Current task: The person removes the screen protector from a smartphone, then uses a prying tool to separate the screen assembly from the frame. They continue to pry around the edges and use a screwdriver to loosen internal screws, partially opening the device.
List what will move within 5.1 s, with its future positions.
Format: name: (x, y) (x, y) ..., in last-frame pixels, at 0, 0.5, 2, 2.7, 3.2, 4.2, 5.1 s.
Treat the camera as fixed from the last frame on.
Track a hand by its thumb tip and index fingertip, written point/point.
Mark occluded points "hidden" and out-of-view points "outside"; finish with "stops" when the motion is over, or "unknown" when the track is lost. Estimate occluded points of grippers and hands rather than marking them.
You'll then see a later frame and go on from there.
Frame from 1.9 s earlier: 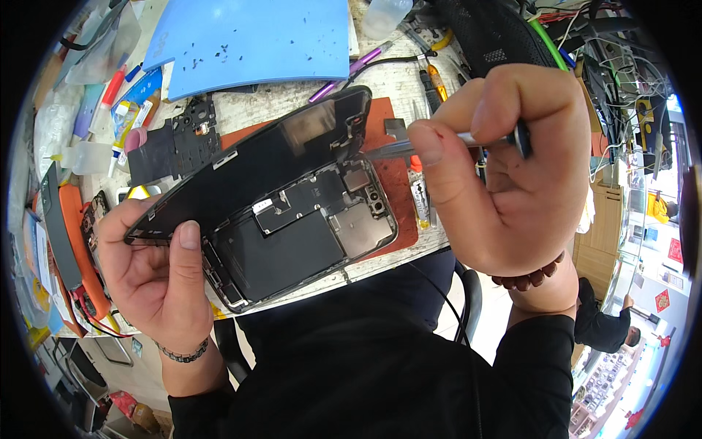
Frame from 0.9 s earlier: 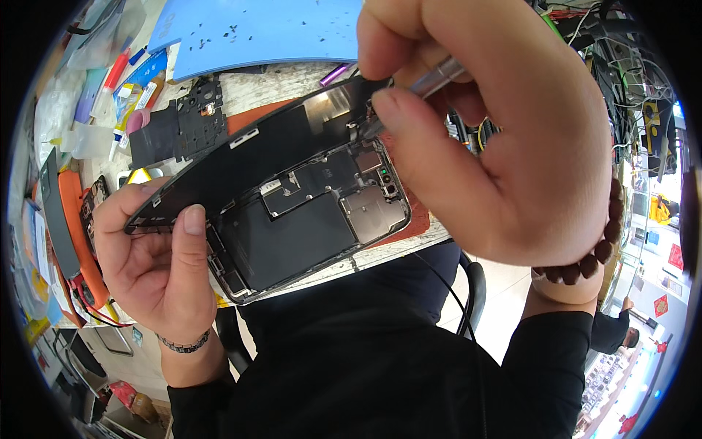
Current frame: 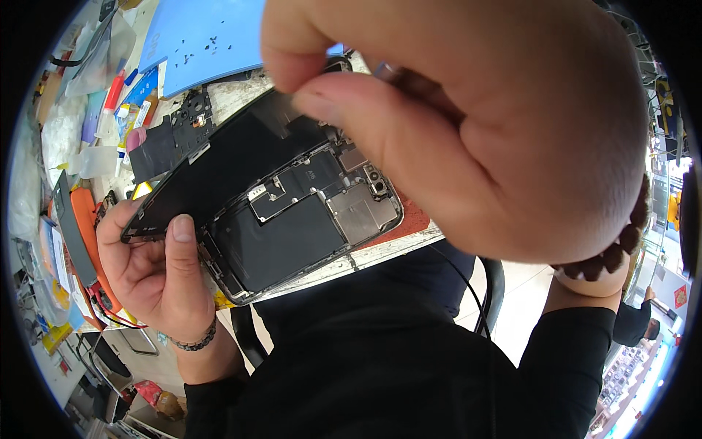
opened black smartphone: (267, 184) (262, 186) (265, 192) (260, 198) (252, 202) (253, 208) (282, 216)
silver precision screwdriver: (384, 72) (453, 147) (374, 134) (346, 101) (328, 113) (383, 157) (412, 54)
left hand: (177, 219)/(132, 196) (177, 222)/(132, 197) (196, 219)/(150, 191) (197, 217)/(155, 186) (199, 219)/(157, 186) (210, 219)/(176, 188) (212, 234)/(184, 224)
right hand: (353, 104)/(316, 77) (361, 116)/(327, 96) (377, 131)/(385, 119) (354, 115)/(322, 104) (335, 108)/(285, 100) (352, 144)/(322, 145) (433, 73)/(421, 51)

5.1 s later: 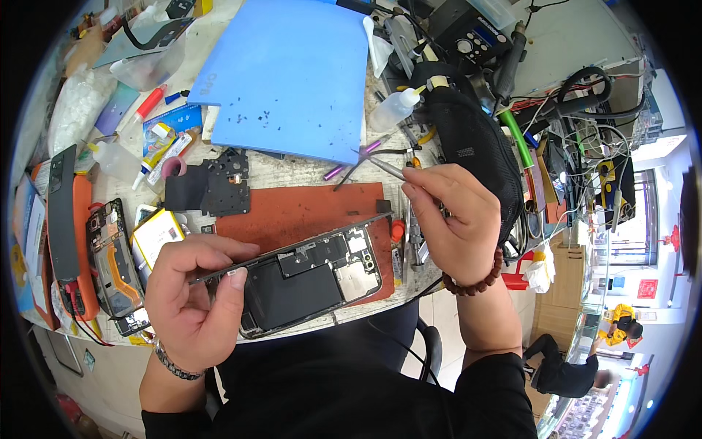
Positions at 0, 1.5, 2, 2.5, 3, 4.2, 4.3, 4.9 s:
opened black smartphone: (302, 272) (293, 261) (289, 257) (289, 256) (298, 272) (299, 272) (296, 270) (269, 270)
silver precision screwdriver: (404, 176) (429, 242) (416, 246) (441, 251) (409, 187) (411, 201) (413, 202) hidden
black metal connector cover plate: (311, 256) (311, 256) (311, 256) (311, 256) (311, 256) (311, 256) (311, 256) (294, 261)
left hand: (235, 275)/(218, 260) (223, 265)/(201, 241) (216, 264)/(188, 240) (215, 265)/(189, 242) (230, 278)/(208, 262) (230, 274)/(208, 257) (229, 272)/(209, 252) (242, 257)/(227, 227)
right hand: (413, 190)/(411, 177) (436, 255)/(464, 245) (415, 249)/(446, 245) (449, 258)/(480, 256) (414, 199)/(409, 184) (422, 217)/(406, 179) (427, 214)/(421, 189) (318, 274)/(305, 258)

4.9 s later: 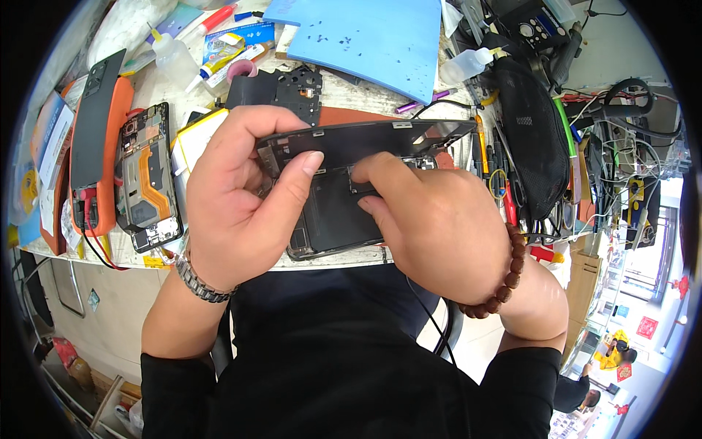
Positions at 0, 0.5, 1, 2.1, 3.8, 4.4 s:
opened black smartphone: (338, 181) (333, 182) (337, 181) (355, 178) (335, 182) (346, 182)
black metal connector cover plate: (360, 182) (362, 187) (360, 188) (373, 204) hidden hidden
right hand: (379, 202)/(372, 180) (382, 200)/(374, 181) (378, 199)/(374, 182) (387, 272)/(363, 235) (370, 195)/(367, 186) (404, 205)/(394, 175)

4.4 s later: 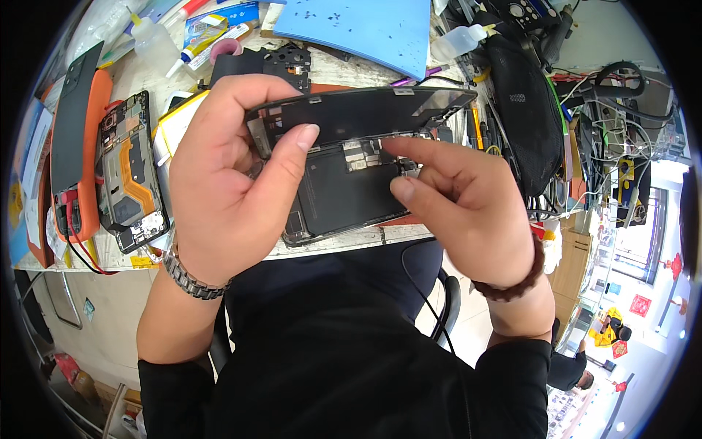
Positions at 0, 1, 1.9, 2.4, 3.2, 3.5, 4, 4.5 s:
left hand: (306, 135)/(293, 89) (305, 139)/(292, 93) (304, 139)/(294, 95) (303, 139)/(293, 93) (311, 134)/(302, 89) (310, 131)/(303, 88) (312, 127)/(303, 81) (303, 112)/(289, 68)
right hand: (403, 182)/(390, 152) (430, 207)/(383, 165) (437, 211)/(379, 165) (443, 202)/(388, 159) (399, 164)/(386, 152) (393, 164)/(389, 156) (412, 151)/(412, 137) (416, 139)/(411, 130)

